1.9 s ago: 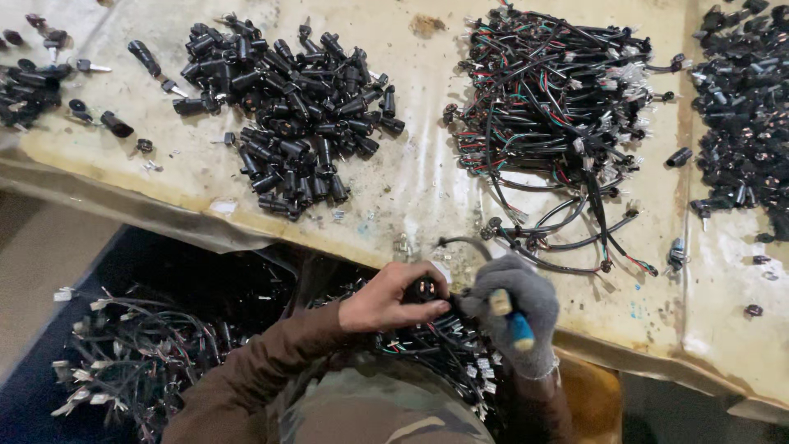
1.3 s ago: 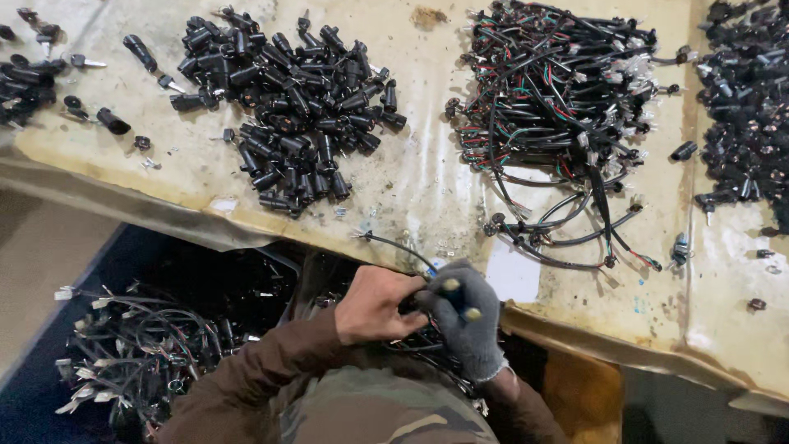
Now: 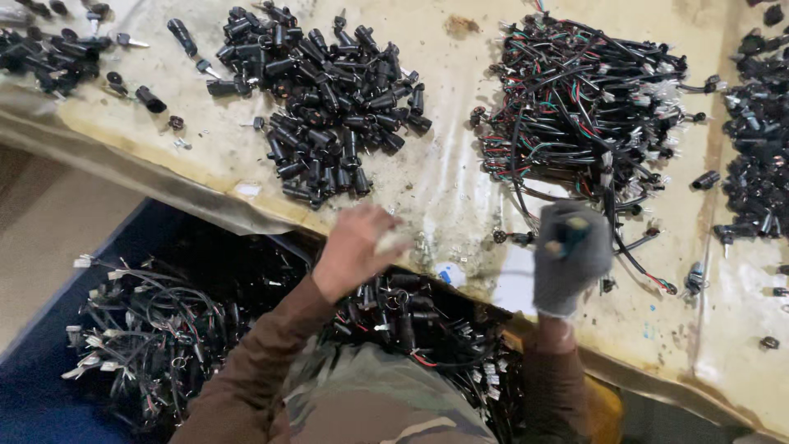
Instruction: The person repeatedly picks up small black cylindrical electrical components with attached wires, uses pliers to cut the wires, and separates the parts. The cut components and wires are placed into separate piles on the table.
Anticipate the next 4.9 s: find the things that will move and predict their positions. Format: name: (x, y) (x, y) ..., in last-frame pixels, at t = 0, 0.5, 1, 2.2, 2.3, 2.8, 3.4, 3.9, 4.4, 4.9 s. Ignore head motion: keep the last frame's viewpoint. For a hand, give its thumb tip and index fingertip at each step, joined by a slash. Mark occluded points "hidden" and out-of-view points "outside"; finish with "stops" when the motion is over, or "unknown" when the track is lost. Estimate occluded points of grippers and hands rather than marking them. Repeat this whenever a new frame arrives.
blue-handled pliers: (565, 238) (442, 256) (440, 267) (472, 291) (469, 303) (552, 324) (541, 358) (524, 234) (481, 294) (481, 306)
black cylindrical switch: hidden (395, 176) (423, 241) (428, 289) (426, 304) (435, 314) (440, 356) hidden hidden hidden
black cable with connector: (508, 273) hidden hidden (470, 231) (459, 241) (459, 250) (493, 295) (449, 334) hidden hidden
black cable with connector: hidden hidden hidden hidden hidden (550, 228) (550, 228) (559, 218) (511, 255) (443, 285)
left hand: (406, 253)/(394, 237) (393, 197)/(384, 174) (410, 232)/(433, 240) (439, 310)/(435, 289) (436, 328)/(433, 307) (449, 329)/(446, 306) (456, 373)/(464, 344) (387, 366)/(423, 356) (440, 290)/(444, 269) (426, 282)/(432, 284)
right hand: (537, 207)/(547, 209) (438, 264)/(447, 236) (439, 268)/(445, 242) (437, 286)/(452, 275) (437, 307)/(449, 291) (534, 314)/(522, 303) (518, 367)/(497, 362) (504, 234)/(512, 228) (461, 280)/(468, 270) (446, 287)/(450, 275)

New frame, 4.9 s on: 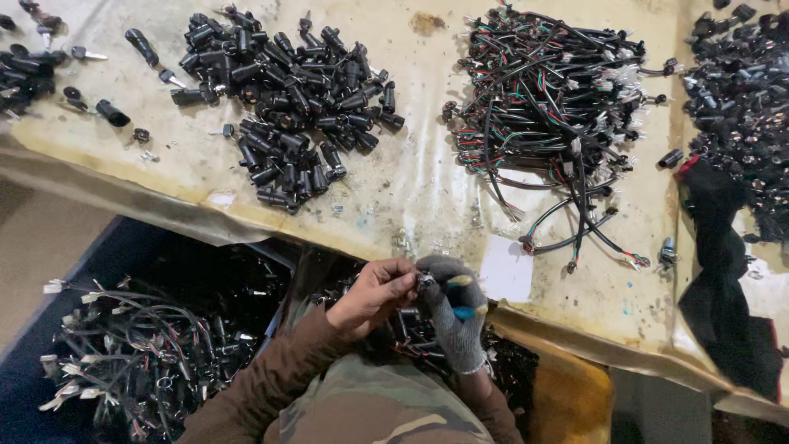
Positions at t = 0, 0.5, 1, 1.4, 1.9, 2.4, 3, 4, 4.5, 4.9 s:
blue-handled pliers: (464, 300) (513, 284) (449, 241) (497, 255) (466, 289) (543, 312) (593, 309) (539, 280) (450, 241) (522, 291)
black cylindrical switch: hidden hidden (362, 180) (398, 251) (420, 296) (438, 336) (405, 342) hidden hidden hidden
black cable with connector: (425, 281) (579, 220) (537, 220) (461, 236) (432, 252) (459, 339) (447, 349) hidden hidden hidden
black cylindrical switch: hidden hidden hidden hidden hidden hidden hidden (388, 167) (395, 166) (408, 231)
black cable with connector: hidden hidden hidden hidden hidden hidden hidden (613, 195) (516, 194) (508, 207)
left hand: (410, 279)/(416, 281) (360, 156)/(333, 156) (367, 192)/(365, 170) (418, 271)/(410, 242) (429, 316)/(418, 288) (447, 354)/(449, 325) (405, 351)/(428, 350) (400, 190)/(400, 162) (402, 181)/(397, 161) (401, 222)/(420, 226)
right hand: (429, 283)/(432, 271) (486, 254)/(496, 251) (443, 250)/(451, 231) (460, 249)/(469, 243) (438, 298)/(440, 281) (570, 330)/(524, 324) (564, 283)/(555, 293) (513, 262)/(522, 252) (438, 253)/(452, 237) (468, 267)/(482, 258)

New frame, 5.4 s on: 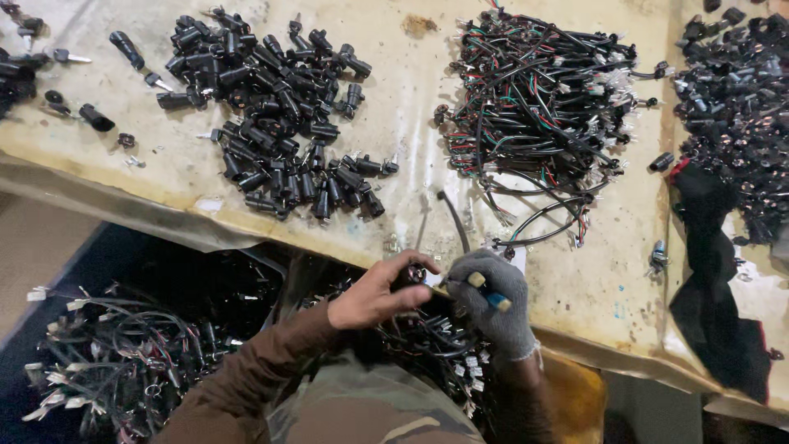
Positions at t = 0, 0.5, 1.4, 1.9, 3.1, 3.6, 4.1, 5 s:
blue-handled pliers: (487, 291) (470, 285) (474, 314) (542, 331) (548, 315) (543, 299) (561, 191) (440, 234)
black cylindrical switch: (414, 275) (423, 288) (419, 316) (434, 339) (428, 330) (413, 316) hidden hidden
black cable with connector: (457, 223) (436, 230) (409, 255) (435, 266) (435, 264) (421, 259) hidden hidden
black cable with connector: hidden hidden hidden hidden hidden hidden (524, 192) (489, 193)
left hand: (418, 289)/(428, 278) (428, 313)/(421, 289) (419, 342)/(414, 312) (441, 359)/(442, 329) (446, 346)/(451, 318) (421, 336)/(424, 319) (372, 377)/(425, 356) (392, 187)/(391, 166)
right hand: (449, 285)/(457, 275) (435, 288)/(438, 275) (430, 313)/(439, 302) (560, 361)/(525, 342) (565, 326)/(518, 329) (526, 281)/(508, 301) (553, 191)/(573, 195) (431, 237)/(441, 226)

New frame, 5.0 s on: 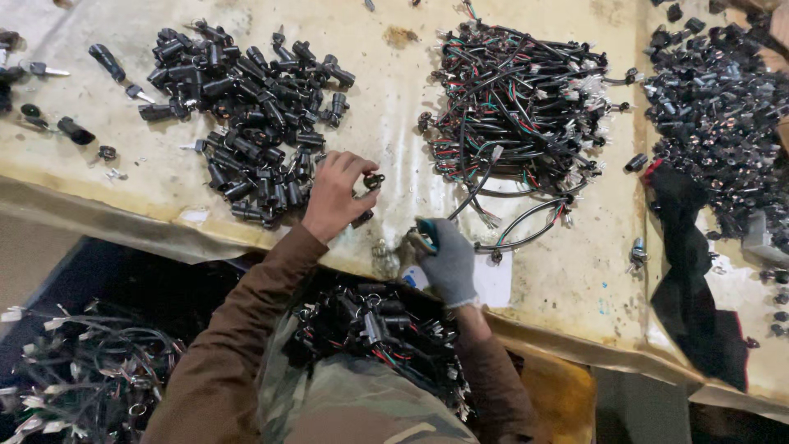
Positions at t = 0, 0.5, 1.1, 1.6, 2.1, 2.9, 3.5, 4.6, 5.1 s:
blue-handled pliers: (424, 237) (410, 242) (514, 289) (463, 305) (522, 334) (468, 218) (435, 253) (442, 312) (513, 322)
black cylindrical switch: (371, 181) (382, 249) (392, 276) (416, 304) (422, 354) (374, 352) hidden hidden hidden
black cable with connector: (471, 195) (465, 201) (510, 222) (444, 254) (450, 281) (446, 339) hidden hidden hidden
black cylindrical switch: hidden (358, 206) (358, 206) (358, 206) (358, 206) (358, 206) (361, 207) (399, 314) (416, 358)
black cable with connector: hidden hidden hidden hidden hidden (439, 235) (497, 210) (386, 251) (417, 282)
left hand: (374, 192)/(372, 171) (371, 239)/(399, 235) (405, 292)/(408, 278) (425, 325)/(418, 307) (434, 378)/(439, 350) (365, 364)/(399, 356) (361, 216)/(383, 197) (408, 330)/(408, 308) (430, 380)/(435, 352)
right hand: (416, 241)/(425, 229) (409, 247)/(412, 229) (459, 267)/(479, 262) (440, 289)/(446, 282) (529, 345)/(494, 349) (450, 230)/(461, 224) (431, 258)/(437, 245) (416, 314)/(417, 301) (530, 339)/(492, 347)

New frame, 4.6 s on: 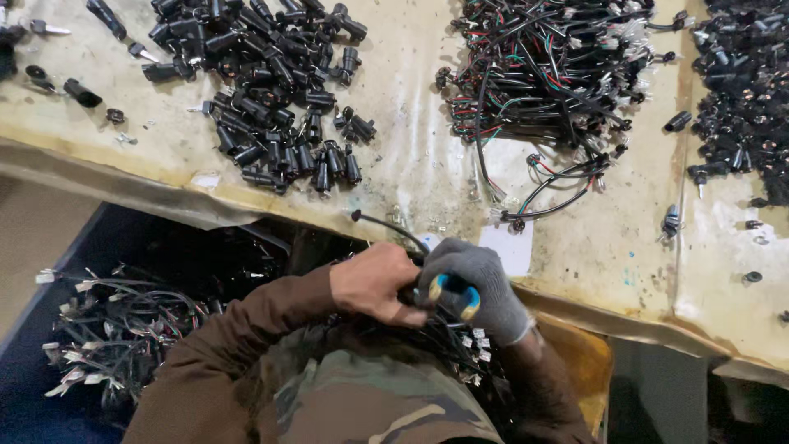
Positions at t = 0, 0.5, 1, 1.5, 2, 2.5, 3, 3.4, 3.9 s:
blue-handled pliers: (452, 295) (527, 308) (565, 248) (561, 201) (430, 222) (509, 238) (464, 271) (548, 317) (557, 300)
black cylindrical switch: (409, 295) (424, 338) (389, 345) hidden hidden hidden hidden hidden hidden
black cable with connector: (397, 231) (427, 263) (440, 304) hidden hidden hidden hidden hidden hidden
black cylindrical switch: hidden hidden hidden hidden (385, 147) (407, 253) (418, 272) (440, 338) (433, 313)
black cable with connector: hidden hidden hidden (534, 177) (497, 178) (492, 179) (442, 317) (435, 274) (421, 264)
left hand: (418, 312)/(419, 289) (438, 363)/(444, 335) (399, 363)/(413, 346) (380, 237)/(407, 218) (382, 151)/(392, 141) (416, 254)/(424, 253) (426, 293)/(423, 271) (452, 356)/(452, 330) (446, 329)/(449, 307)
right hand: (425, 296)/(426, 282) (544, 327)/(503, 333) (540, 224)/(533, 235) (533, 198)/(541, 191) (441, 238)/(437, 210) (466, 228)/(478, 220) (430, 269)/(436, 263) (568, 335)/(527, 333) (562, 291)/(528, 303)

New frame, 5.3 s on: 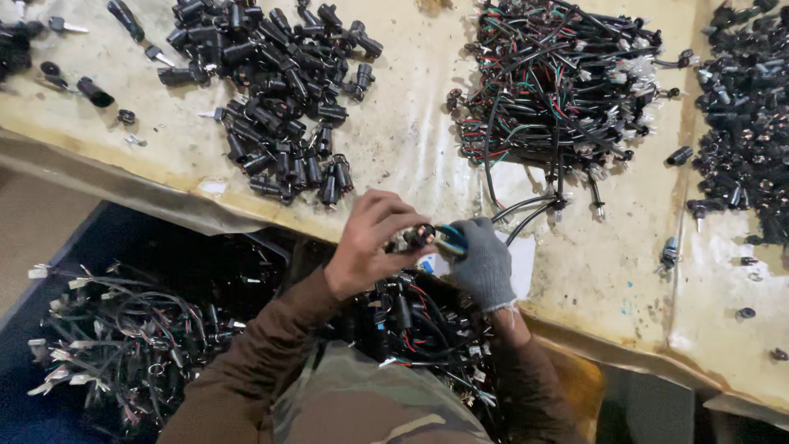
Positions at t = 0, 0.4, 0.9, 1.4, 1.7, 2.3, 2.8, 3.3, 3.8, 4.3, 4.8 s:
blue-handled pliers: (449, 241) (452, 239) (524, 318) (468, 304) (552, 344) (634, 368) (498, 305) (455, 253) (450, 252) (505, 337) (463, 328)
black cylindrical switch: (415, 237) (418, 269) (419, 283) (420, 302) (443, 358) (386, 373) hidden hidden hidden hidden hidden
black cable with connector: (518, 206) (517, 204) (503, 249) (459, 245) (472, 279) (468, 373) (435, 368) hidden hidden hidden hidden
black cylindrical switch: hidden hidden hidden (345, 176) (345, 176) (345, 176) (345, 176) (344, 175) (418, 247) (413, 274) (420, 325)
black cable with connector: (525, 222) (525, 222) (525, 222) (525, 222) (525, 222) (525, 222) (527, 234) (514, 217) (518, 216) (493, 241) (454, 256)
left hand: (420, 245)/(415, 214) (431, 301)/(428, 274) (430, 299)/(434, 288) (430, 322)/(426, 301) (449, 373)/(447, 345) (403, 389)/(426, 378) (386, 354)/(416, 321) (357, 185)/(344, 168) (431, 269)/(420, 242) (414, 274)/(423, 273) (434, 348)/(443, 323)
right hand: (445, 250)/(457, 228) (442, 246)/(458, 236) (477, 290)/(485, 289) (433, 305)/(449, 294) (569, 374)/(529, 360) (580, 348)/(577, 344) (501, 300)/(499, 287) (444, 262)/(451, 240) (442, 257)/(456, 242) (469, 304)/(486, 302) (443, 324)/(450, 313)

